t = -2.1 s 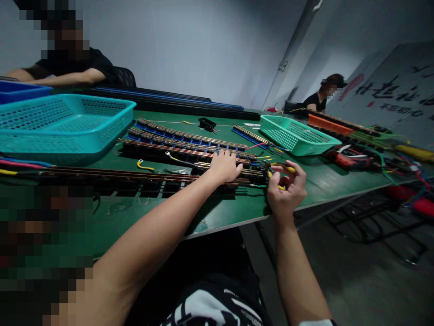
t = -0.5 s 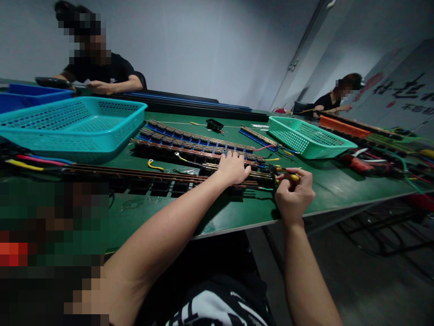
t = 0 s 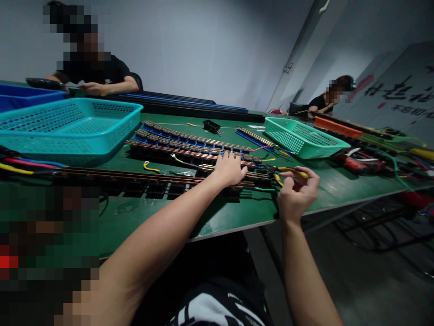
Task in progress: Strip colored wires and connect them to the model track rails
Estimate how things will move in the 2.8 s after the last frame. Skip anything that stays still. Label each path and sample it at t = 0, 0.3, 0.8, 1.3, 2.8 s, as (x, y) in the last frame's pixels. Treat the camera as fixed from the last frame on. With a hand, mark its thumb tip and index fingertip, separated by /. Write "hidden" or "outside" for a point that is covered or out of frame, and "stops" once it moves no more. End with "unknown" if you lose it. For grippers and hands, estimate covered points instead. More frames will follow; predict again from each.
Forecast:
yellow-handled pliers: (285, 175) (304, 160) (285, 154) (283, 152) (281, 155)
left hand: (247, 167)/(238, 161) (247, 167)/(238, 161) (247, 167)/(238, 160) (247, 166)/(238, 161) (261, 167)/(253, 161)
right hand: (287, 179)/(297, 169) (305, 160)/(317, 149) (288, 155)/(290, 145) (282, 154)/(285, 144) (280, 157)/(284, 148)

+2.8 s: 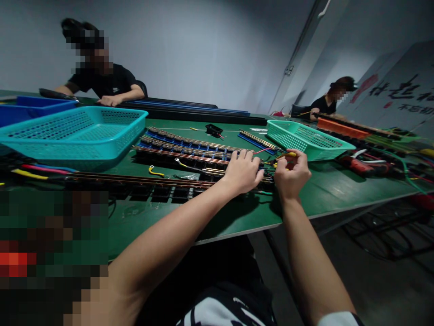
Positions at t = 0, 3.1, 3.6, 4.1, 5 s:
yellow-handled pliers: (283, 158) (323, 186) (306, 191) (295, 193) (284, 199)
right hand: (283, 160)/(287, 151) (317, 185)/(352, 178) (304, 193)/(321, 182) (290, 195)/(294, 184) (284, 202)/(275, 195)

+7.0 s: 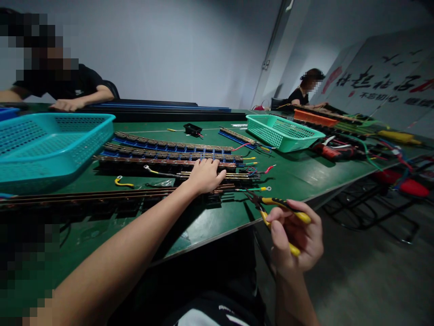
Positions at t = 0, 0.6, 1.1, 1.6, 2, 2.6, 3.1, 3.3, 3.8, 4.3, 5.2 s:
yellow-handled pliers: (273, 212) (240, 210) (252, 211) (269, 160) (249, 137) (248, 141) (241, 146) (236, 154) (229, 157) (255, 143) (254, 157)
right hand: (272, 218)/(285, 202) (239, 224)/(225, 215) (248, 219)/(252, 206) (267, 165)/(289, 144) (246, 140)/(248, 127) (244, 145)/(246, 133) (240, 151)/(237, 140) (236, 157)/(227, 148) (235, 161)/(222, 151) (252, 145)/(256, 132) (251, 156)/(250, 148)

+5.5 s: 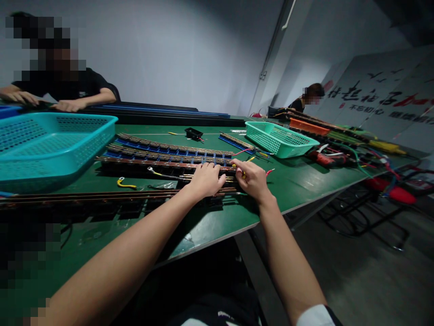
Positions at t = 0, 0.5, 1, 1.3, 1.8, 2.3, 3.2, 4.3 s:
yellow-handled pliers: (237, 169) (233, 171) (251, 162) (265, 169) (255, 172) (242, 181) (250, 177) (256, 174)
right hand: (239, 171)/(230, 163) (238, 173)/(228, 165) (248, 165)/(248, 153) (271, 170)/(275, 158) (256, 172)/(259, 161) (240, 183)/(235, 171) (248, 180)/(248, 167) (257, 178)/(261, 164)

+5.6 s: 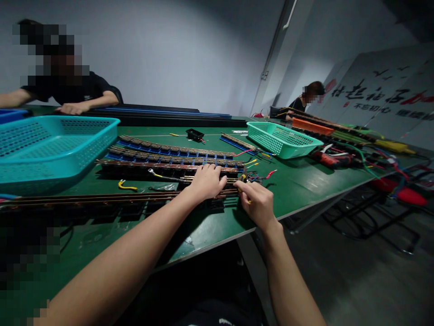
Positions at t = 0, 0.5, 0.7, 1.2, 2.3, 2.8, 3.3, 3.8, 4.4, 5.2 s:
yellow-handled pliers: (242, 183) (251, 186) (259, 184) (262, 180) (274, 186) (265, 196) (265, 196) (272, 191) (279, 192) (286, 221)
right hand: (245, 189)/(232, 185) (250, 187)/(244, 179) (256, 186)/(256, 177) (263, 183)/(271, 173) (274, 186)/(278, 174) (255, 195)/(255, 189) (255, 197)/(258, 187) (277, 191)/(276, 186) (301, 192)/(294, 188) (296, 225)/(311, 209)

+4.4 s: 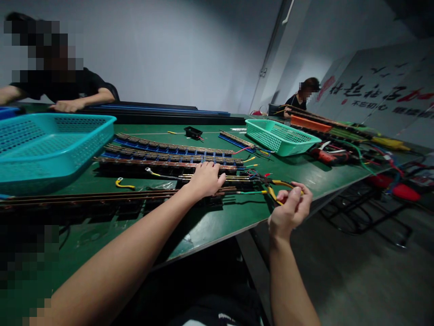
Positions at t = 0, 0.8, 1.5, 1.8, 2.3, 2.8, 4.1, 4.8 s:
yellow-handled pliers: (277, 188) (284, 217) (252, 215) (249, 216) (263, 215) hidden (238, 150) (230, 156)
right hand: (299, 188)/(292, 185) (294, 221)/(309, 205) (247, 223)/(245, 214) (249, 225)/(243, 215) (265, 222)/(280, 210) unknown

